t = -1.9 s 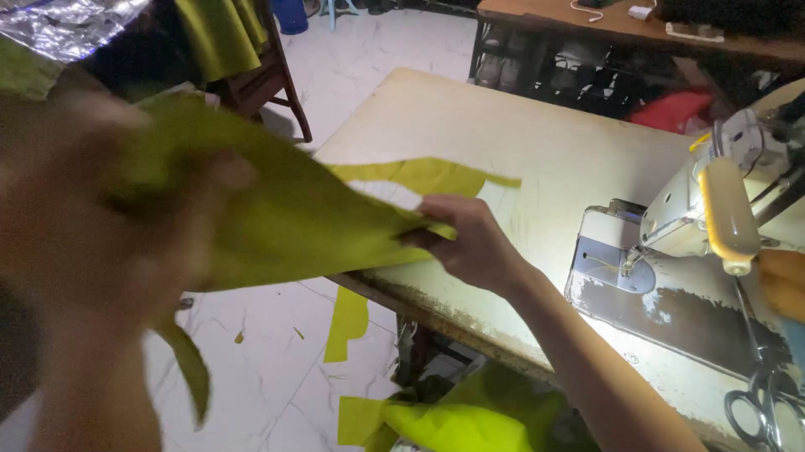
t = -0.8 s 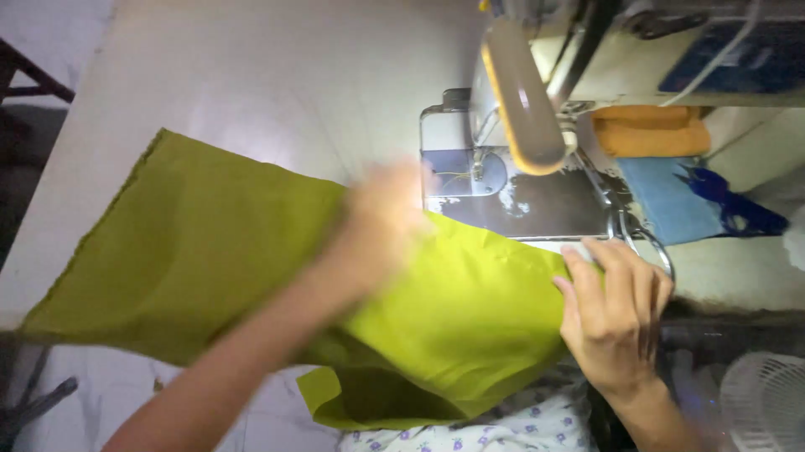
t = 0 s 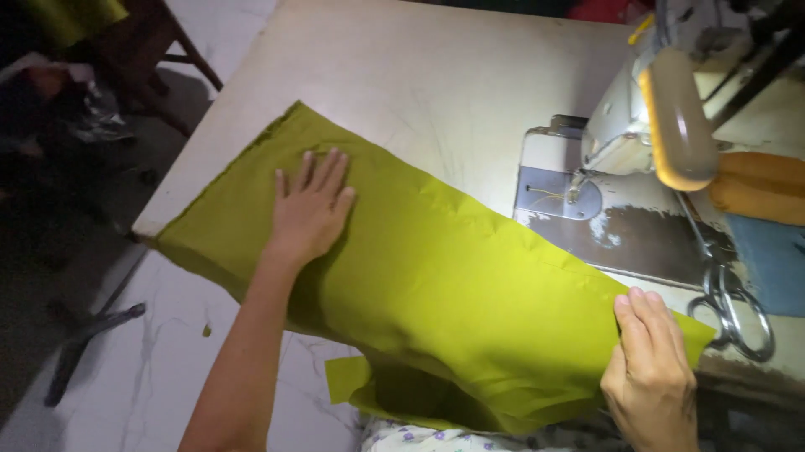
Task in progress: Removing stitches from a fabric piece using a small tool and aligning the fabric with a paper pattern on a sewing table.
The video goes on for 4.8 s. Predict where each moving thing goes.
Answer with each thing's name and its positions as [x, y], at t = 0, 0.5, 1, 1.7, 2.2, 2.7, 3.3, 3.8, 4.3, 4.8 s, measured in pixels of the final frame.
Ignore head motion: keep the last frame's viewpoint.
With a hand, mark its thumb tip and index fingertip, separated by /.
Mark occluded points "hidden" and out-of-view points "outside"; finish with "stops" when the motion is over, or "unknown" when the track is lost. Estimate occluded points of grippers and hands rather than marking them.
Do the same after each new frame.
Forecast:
green fabric piece: [409, 276] [418, 262] [421, 269] [429, 288] [415, 267] [425, 274] [515, 281] [518, 275] [513, 278] [534, 283]
left hand: [356, 188]/[346, 153] [357, 186]/[345, 153] [372, 203]/[362, 173] [448, 246]/[448, 202] [330, 141]/[276, 120] [297, 90]/[287, 83] [341, 79]/[339, 81] [328, 87]/[324, 67] [328, 97]/[327, 105] [315, 134]/[319, 138]
right hand: [638, 339]/[622, 300] [471, 299]/[498, 253] [598, 341]/[634, 303] [598, 346]/[636, 310] [614, 339]/[643, 307] [672, 365]/[714, 373] outside outside outside [799, 279]/[777, 311]

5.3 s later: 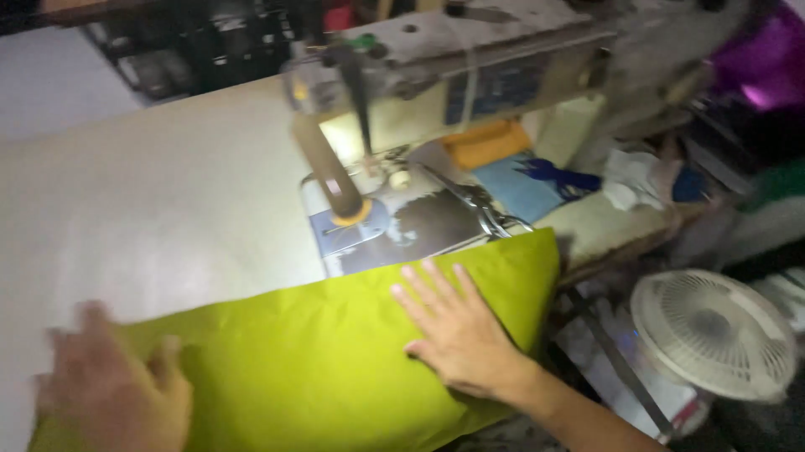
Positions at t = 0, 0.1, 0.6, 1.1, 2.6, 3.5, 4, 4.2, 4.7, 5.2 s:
green fabric piece: [314, 364] [329, 358] [369, 331] [385, 322] [312, 349] [289, 367] [300, 370] stops
left hand: [177, 350]/[109, 311] [304, 346]/[280, 295] [396, 332]/[385, 283] [395, 338]/[380, 287] [399, 336]/[384, 286] [401, 333]/[384, 283] [454, 324]/[453, 290] [474, 325]/[475, 277] stops
right hand: [409, 346]/[399, 286] [403, 347]/[395, 289] [501, 315]/[502, 278] [732, 132]/[731, 126] [791, 91]/[767, 101] [592, 195]/[563, 161] [555, 309]/[510, 265] [548, 311]/[507, 272] [537, 322]/[500, 274] [527, 311]/[494, 273]

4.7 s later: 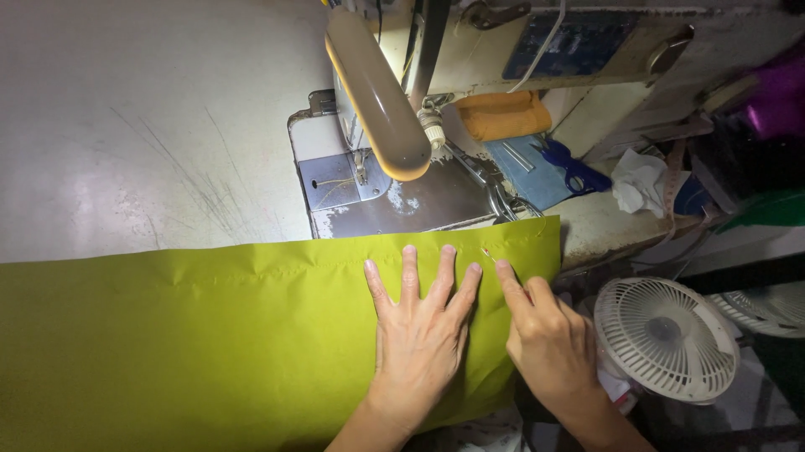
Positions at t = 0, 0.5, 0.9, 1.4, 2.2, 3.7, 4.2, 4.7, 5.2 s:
green fabric piece: [264, 345] [264, 347] [265, 349] [259, 350] [256, 360] [253, 358] [251, 361] [250, 360] [268, 365]
seam ripper: [507, 272] [504, 277] [482, 280] [479, 280] [466, 279] [400, 289] [392, 294] [393, 293] [388, 272]
left hand: [465, 317]/[477, 266] [463, 317]/[476, 266] [454, 310]/[458, 270] [451, 311]/[457, 277] [420, 315]/[427, 282] [367, 333]/[345, 293] [367, 334]/[344, 297] [368, 334]/[344, 297] [331, 345]/[321, 314]
right hand: [528, 318]/[501, 264] [520, 305]/[494, 261] [505, 314]/[478, 275] [494, 317]/[466, 273] [482, 307]/[458, 273] [430, 328]/[390, 283] [411, 323]/[379, 289] [412, 323]/[380, 286] [411, 313]/[380, 266]

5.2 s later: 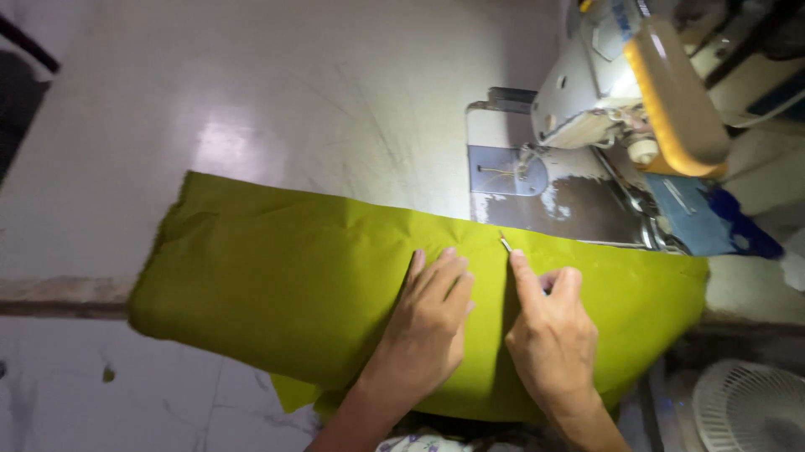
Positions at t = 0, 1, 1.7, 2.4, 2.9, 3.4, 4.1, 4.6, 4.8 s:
green fabric piece: [409, 308] [413, 315] [422, 320] [424, 321] [438, 331] stops
seam ripper: [522, 265] [463, 281] [447, 261] [424, 271] [416, 264] [406, 271] [403, 265] [403, 275] [401, 272]
left hand: [465, 310]/[467, 280] [403, 305]/[416, 263] [408, 305]/[408, 267] [408, 306]/[394, 273] [372, 296]/[365, 269] [373, 297]/[358, 266] stops
right hand: [533, 310]/[517, 257] [482, 312]/[453, 269] [460, 301]/[440, 254] [426, 302]/[413, 258] [440, 310]/[407, 255] [423, 311]/[395, 261] [413, 303]/[392, 252] [419, 314]/[392, 263] [407, 303]/[392, 259]

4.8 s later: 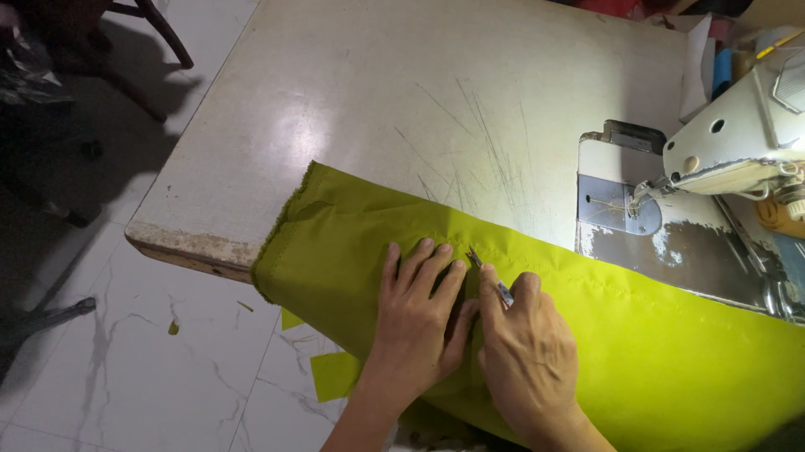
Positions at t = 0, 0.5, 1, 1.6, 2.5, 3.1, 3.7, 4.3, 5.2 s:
green fabric piece: [535, 345] [532, 343] [542, 353] [541, 344] [543, 350] [545, 357] [545, 354] [544, 354] [557, 363]
seam ripper: [497, 282] [497, 259] [562, 322] [527, 326] [516, 304] [502, 319] [502, 317] [505, 320] [493, 295]
left hand: [471, 301]/[464, 266] [466, 303]/[458, 270] [505, 344]/[510, 305] [505, 331]/[488, 296] [499, 333]/[481, 297] [491, 334]/[475, 306] [489, 332]/[478, 306] [491, 331]/[479, 305] [460, 312]/[447, 285]
right hand: [497, 314]/[490, 268] [492, 305]/[488, 244] [577, 368]/[553, 311] [541, 362]/[516, 310] [510, 344]/[508, 294] [500, 342]/[492, 302] [503, 342]/[493, 299] [510, 339]/[495, 300] [506, 346]/[485, 284]

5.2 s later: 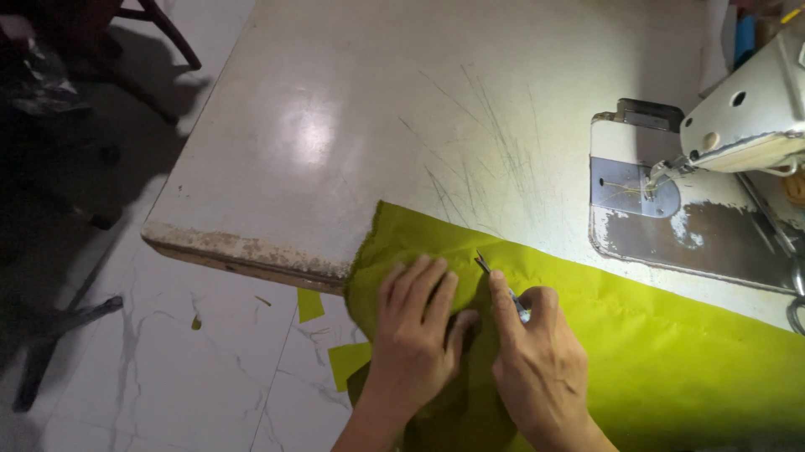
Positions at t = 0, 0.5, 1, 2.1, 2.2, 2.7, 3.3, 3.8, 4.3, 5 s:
green fabric piece: [572, 358] [570, 360] [567, 358] [571, 358] [569, 358] [570, 356] [557, 359] [555, 349] stops
seam ripper: [506, 289] [500, 306] [497, 304] [483, 300] [482, 300] [477, 296] [466, 276] [454, 291] [450, 270] [448, 284]
left hand: [471, 308]/[458, 280] [469, 310]/[456, 276] [470, 310]/[456, 276] [460, 313]/[444, 281] [459, 313]/[444, 280] [457, 313]/[444, 279] [451, 318]/[422, 271] [434, 305]/[418, 277] stops
right hand: [520, 340]/[497, 277] [518, 352]/[488, 290] [508, 342]/[486, 286] [486, 334]/[470, 284] [486, 334]/[469, 282] [477, 331]/[465, 279] [463, 320]/[457, 263] [458, 330]/[443, 275] [450, 314]/[439, 256] [452, 319]/[439, 269]

